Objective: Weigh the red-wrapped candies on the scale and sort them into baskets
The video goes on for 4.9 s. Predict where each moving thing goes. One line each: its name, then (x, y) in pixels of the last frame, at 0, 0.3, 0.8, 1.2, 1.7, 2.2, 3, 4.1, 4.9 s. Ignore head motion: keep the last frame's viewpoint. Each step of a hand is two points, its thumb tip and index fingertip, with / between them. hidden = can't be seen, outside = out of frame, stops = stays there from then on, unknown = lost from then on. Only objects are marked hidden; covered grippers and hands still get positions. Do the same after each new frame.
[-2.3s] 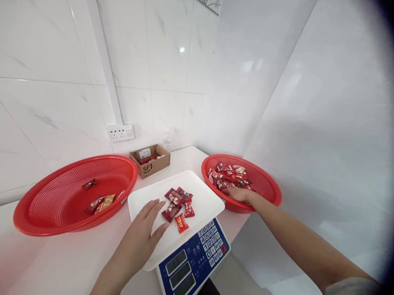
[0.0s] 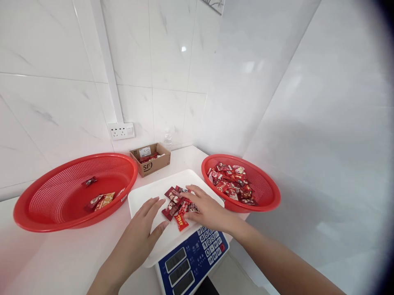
bright red candy with yellow lettering: (181, 221) (179, 224) (176, 223) (176, 223) (176, 223) (176, 223) (178, 224) (167, 208) (174, 209)
dark red candy packet: (170, 211) (170, 211) (166, 212) (166, 212) (166, 212) (166, 212) (168, 214) (154, 208) (156, 207)
maroon candy packet with white print: (172, 194) (170, 195) (164, 201) (163, 201) (161, 201) (170, 195) stops
small red candy with dark print: (182, 191) (178, 192) (172, 192) (179, 191) stops
left hand: (163, 218)/(164, 200) (164, 219)/(166, 200) (170, 232)/(177, 218) (169, 231)/(174, 214) (170, 231)/(177, 215) (171, 230)/(173, 212) (170, 238)/(180, 235) (167, 228)/(170, 209) (171, 229)/(174, 211)
right hand: (184, 216)/(179, 194) (170, 226)/(165, 199) (176, 204)/(171, 197) (185, 217)/(179, 197) (170, 210)/(164, 201) (180, 216)/(174, 197) (185, 214)/(176, 197) (181, 219)/(171, 204) (196, 215)/(185, 204)

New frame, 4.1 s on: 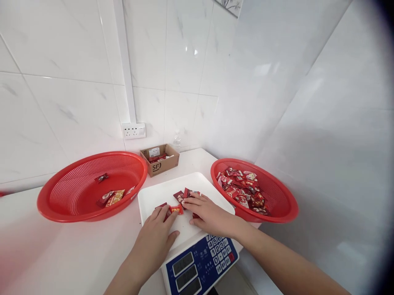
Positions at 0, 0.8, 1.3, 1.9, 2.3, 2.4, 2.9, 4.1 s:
bright red candy with yellow lettering: (176, 210) (183, 212) (190, 220) (191, 221) (188, 223) (188, 224) (188, 227) (180, 229)
dark red candy packet: (163, 208) (165, 207) (168, 209) (171, 214) (177, 214) (177, 215) (176, 216) hidden
maroon candy packet with white print: (179, 197) (179, 197) (179, 197) (184, 207) (187, 208) (188, 208) (193, 212) (194, 223)
left hand: (175, 230)/(179, 211) (180, 231)/(182, 213) (176, 234)/(194, 228) (170, 224)/(178, 215) (181, 232)/(189, 219) (181, 233)/(190, 223) (175, 231)/(188, 223) (181, 231)/(176, 200)
right hand: (190, 222)/(180, 206) (205, 219)/(194, 207) (200, 206)/(194, 193) (190, 226)/(183, 208) (189, 224)/(189, 214) (191, 225)/(188, 213) (197, 224)/(192, 219) (183, 207)/(177, 196)

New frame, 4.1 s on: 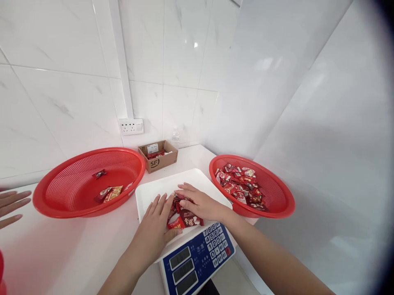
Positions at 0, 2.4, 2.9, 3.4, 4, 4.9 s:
bright red candy with yellow lettering: (176, 225) (184, 218) (184, 218) (184, 218) (184, 218) (184, 212)
maroon candy packet with white print: (191, 219) (191, 209) (191, 209) (197, 202) (167, 167) (83, 219)
left hand: (178, 226)/(173, 197) (102, 231)/(113, 206) (180, 206)/(174, 185) (205, 210)/(194, 200) (173, 166)/(163, 174) (193, 215)/(188, 204)

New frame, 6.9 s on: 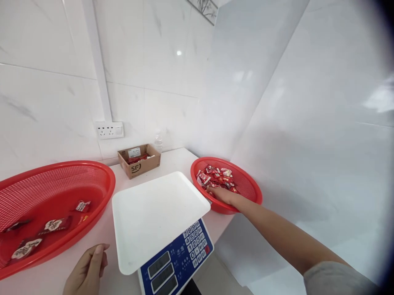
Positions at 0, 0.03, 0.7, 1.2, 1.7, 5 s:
red candy packet with round logo: hidden hidden hidden (199, 170) (150, 193) (153, 202)

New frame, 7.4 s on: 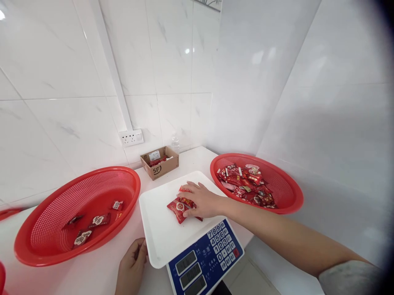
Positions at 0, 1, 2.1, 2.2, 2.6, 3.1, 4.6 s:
dark red packet with gold print: hidden hidden (206, 189) (203, 197) (197, 197) (202, 197) (202, 197)

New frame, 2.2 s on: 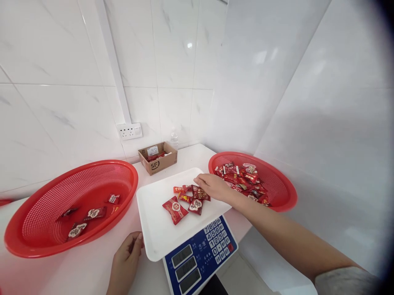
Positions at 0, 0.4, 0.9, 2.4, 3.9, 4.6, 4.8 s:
small orange-red candy: (179, 190) (179, 190) (179, 190) (179, 190) (177, 190) (172, 193) (171, 191)
small dark red candy: (188, 188) (188, 188) (188, 188) (188, 188) hidden (175, 178) hidden
right hand: (195, 179)/(198, 186) (197, 192)/(190, 190) (178, 225)/(172, 207) (183, 213)/(172, 213) (181, 210)/(179, 194) (171, 209)/(168, 188) (167, 197)/(167, 181)

